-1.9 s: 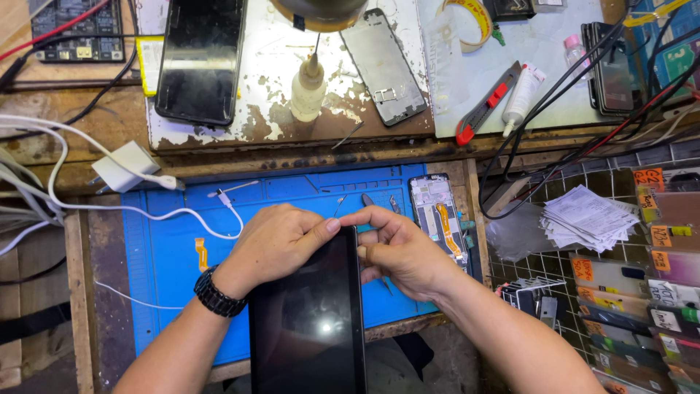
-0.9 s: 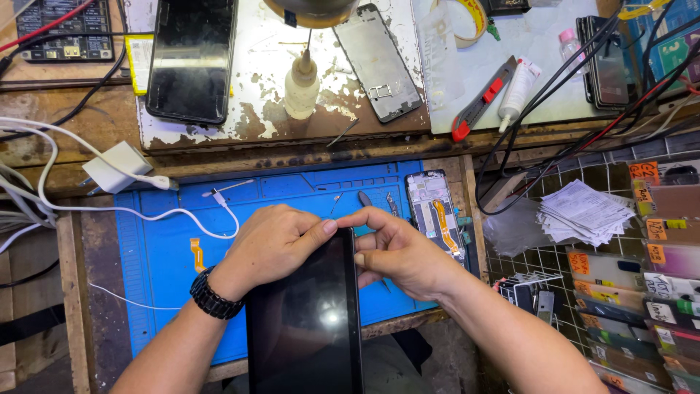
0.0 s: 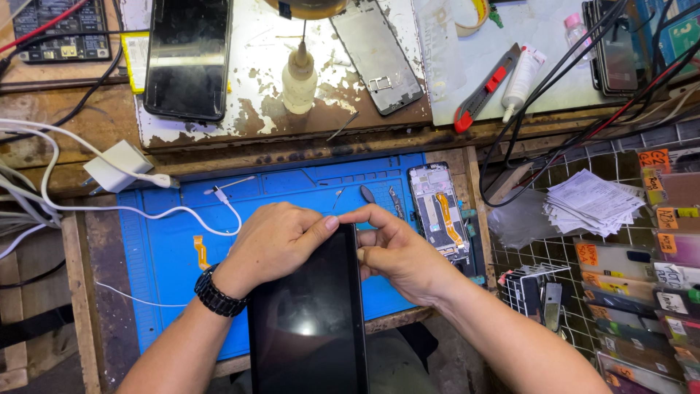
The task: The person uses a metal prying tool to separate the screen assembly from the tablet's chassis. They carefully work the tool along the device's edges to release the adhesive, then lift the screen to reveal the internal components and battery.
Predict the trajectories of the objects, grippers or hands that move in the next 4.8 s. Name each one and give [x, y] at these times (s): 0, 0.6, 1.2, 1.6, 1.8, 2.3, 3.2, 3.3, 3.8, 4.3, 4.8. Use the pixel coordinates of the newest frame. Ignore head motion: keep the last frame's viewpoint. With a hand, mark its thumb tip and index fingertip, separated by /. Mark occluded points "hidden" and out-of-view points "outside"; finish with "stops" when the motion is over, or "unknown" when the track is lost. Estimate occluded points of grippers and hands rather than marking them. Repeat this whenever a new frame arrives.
black-screened tablet: [306, 315] [309, 318] [308, 316] [305, 323] [301, 330] [297, 333] [283, 331] [283, 331] [283, 332] [283, 330] [288, 328]
left hand: [336, 221]/[304, 245] [331, 225]/[300, 242] [325, 226]/[291, 240] [328, 225]/[295, 238] [329, 228]/[300, 238] [336, 227]/[309, 242] [325, 217]/[303, 241] stops
right hand: [358, 255]/[341, 224] [358, 270]/[333, 226] [360, 271]/[347, 230] [355, 273]/[358, 275] [350, 275]/[355, 283] [353, 289]/[350, 289] [323, 295]/[326, 274] [322, 294]/[326, 275] [318, 299]/[323, 279] [318, 303]/[324, 279] [343, 269]/[352, 266]

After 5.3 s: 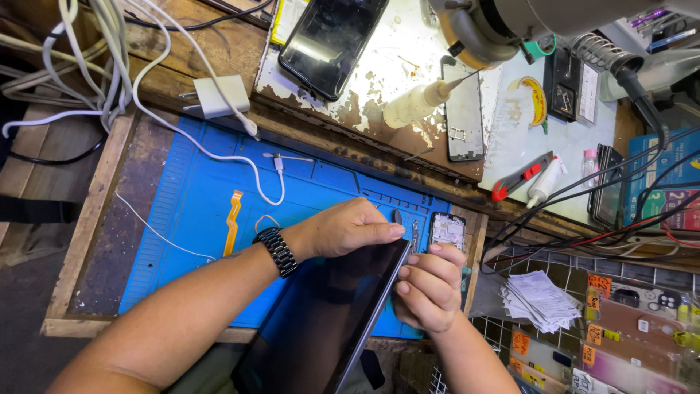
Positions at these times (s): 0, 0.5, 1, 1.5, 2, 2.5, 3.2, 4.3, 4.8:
right hand: [397, 282]/[402, 286] [399, 289]/[401, 289] [399, 292]/[403, 298] [396, 283]/[410, 292] [398, 277]/[407, 273] [399, 279]/[404, 278] [414, 281]/[422, 247] [396, 275]/[391, 242] [393, 260]/[389, 237]

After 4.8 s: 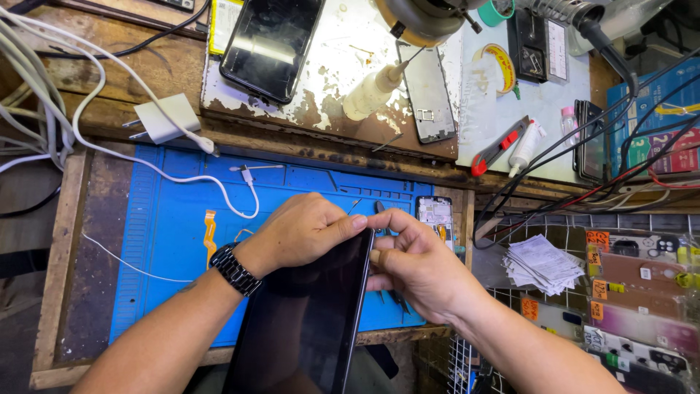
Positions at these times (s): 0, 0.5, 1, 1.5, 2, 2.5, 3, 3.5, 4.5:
black-screened tablet: [301, 314] [299, 314] [299, 315] [299, 314] [300, 312] [300, 312] [301, 309] [304, 311] [292, 266]
left hand: [362, 223]/[324, 239] [364, 225]/[325, 238] [365, 226]/[325, 241] [362, 224]/[326, 238] [363, 223]/[328, 236] [363, 222]/[329, 238] [359, 216]/[329, 232] [355, 219]/[313, 229] [163, 200]/[194, 208]
right hand: [371, 250]/[364, 228] [371, 255]/[365, 231] [370, 263]/[364, 228] [370, 252]/[364, 229] [371, 250]/[365, 230] [370, 263]/[363, 227] [360, 295]/[357, 230] [326, 391]/[312, 317] [403, 344]/[349, 286]

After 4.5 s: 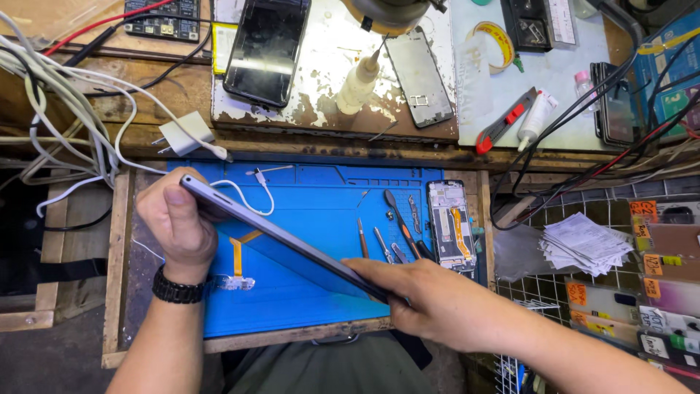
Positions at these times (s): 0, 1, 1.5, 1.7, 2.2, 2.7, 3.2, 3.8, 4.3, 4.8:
black-screened tablet: [290, 243] [269, 244] [350, 254] [378, 272] [361, 280] [355, 270] [342, 267] [333, 261] [325, 252] [327, 256]
blue-grey tablet back cover: [290, 238] [269, 237] [351, 218] [373, 228] [365, 274] [359, 267] [348, 262] [336, 256] [328, 245] [331, 246]
left hand: [172, 188]/[207, 202] [149, 192]/[199, 202] [240, 217]/[229, 173] [306, 257]/[257, 191] [416, 349]/[404, 305] [404, 303]/[361, 256] [399, 325]/[347, 254] [394, 323]/[334, 247] [390, 316]/[345, 264] [409, 292]/[347, 262]
right hand: [402, 311]/[347, 261] [351, 294]/[342, 268] [461, 310]/[447, 283] [488, 329]/[464, 289] [432, 333]/[407, 297] [425, 319]/[375, 273] [429, 314]/[367, 268] [436, 309]/[367, 268] [415, 307]/[357, 269] [426, 313]/[354, 272]

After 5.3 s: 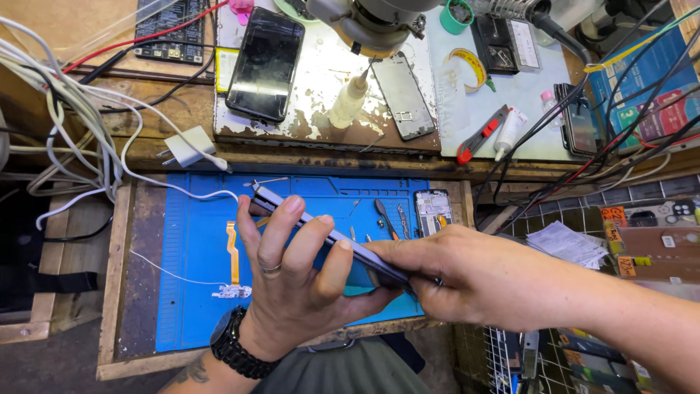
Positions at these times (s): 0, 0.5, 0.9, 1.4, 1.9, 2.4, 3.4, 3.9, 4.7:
left hand: [400, 278]/[346, 246] [400, 277]/[349, 241] [401, 281]/[350, 236] [400, 281]/[352, 231] [397, 282]/[354, 233] [399, 289]/[354, 231] [396, 292]/[361, 236] [403, 297]/[354, 241] [402, 277]/[368, 237]
right hand: [423, 295]/[359, 256] [430, 296]/[364, 249] [429, 292]/[369, 243] [429, 292]/[381, 242] [430, 289]/[386, 239] [416, 283]/[398, 237] [350, 301]/[353, 282] [387, 311]/[381, 270] [412, 277]/[407, 259]

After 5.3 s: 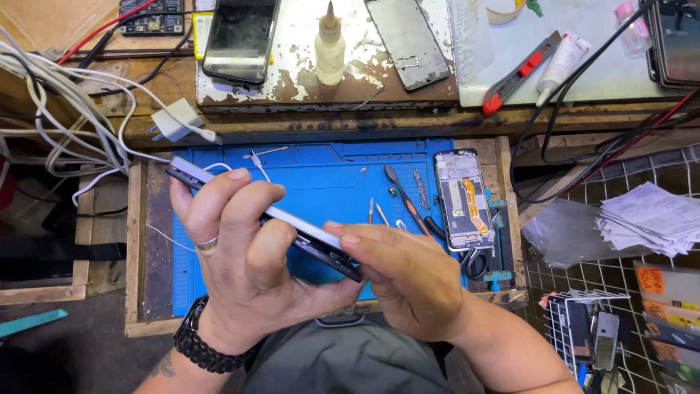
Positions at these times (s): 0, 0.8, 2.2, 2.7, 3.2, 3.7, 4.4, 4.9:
black-screened tablet: [266, 227] [260, 217] [252, 239] [247, 243] [238, 252] [239, 259] [225, 277] [234, 287]
blue-grey tablet back cover: [271, 211] [266, 202] [263, 221] [260, 222] [255, 227] [252, 230] [245, 229] [244, 217]
left hand: [362, 264]/[291, 223] [363, 250]/[279, 207] [354, 261]/[283, 227] [356, 262]/[282, 222] [357, 250]/[279, 227] [346, 269]/[271, 246] [337, 301]/[259, 268] [329, 333]/[250, 285]
right hand: [360, 259]/[349, 236] [331, 267]/[335, 238] [336, 275]/[330, 238] [333, 268]/[328, 236] [332, 263]/[324, 240] [357, 296]/[342, 248] [325, 308]/[290, 271] [331, 301]/[302, 260]

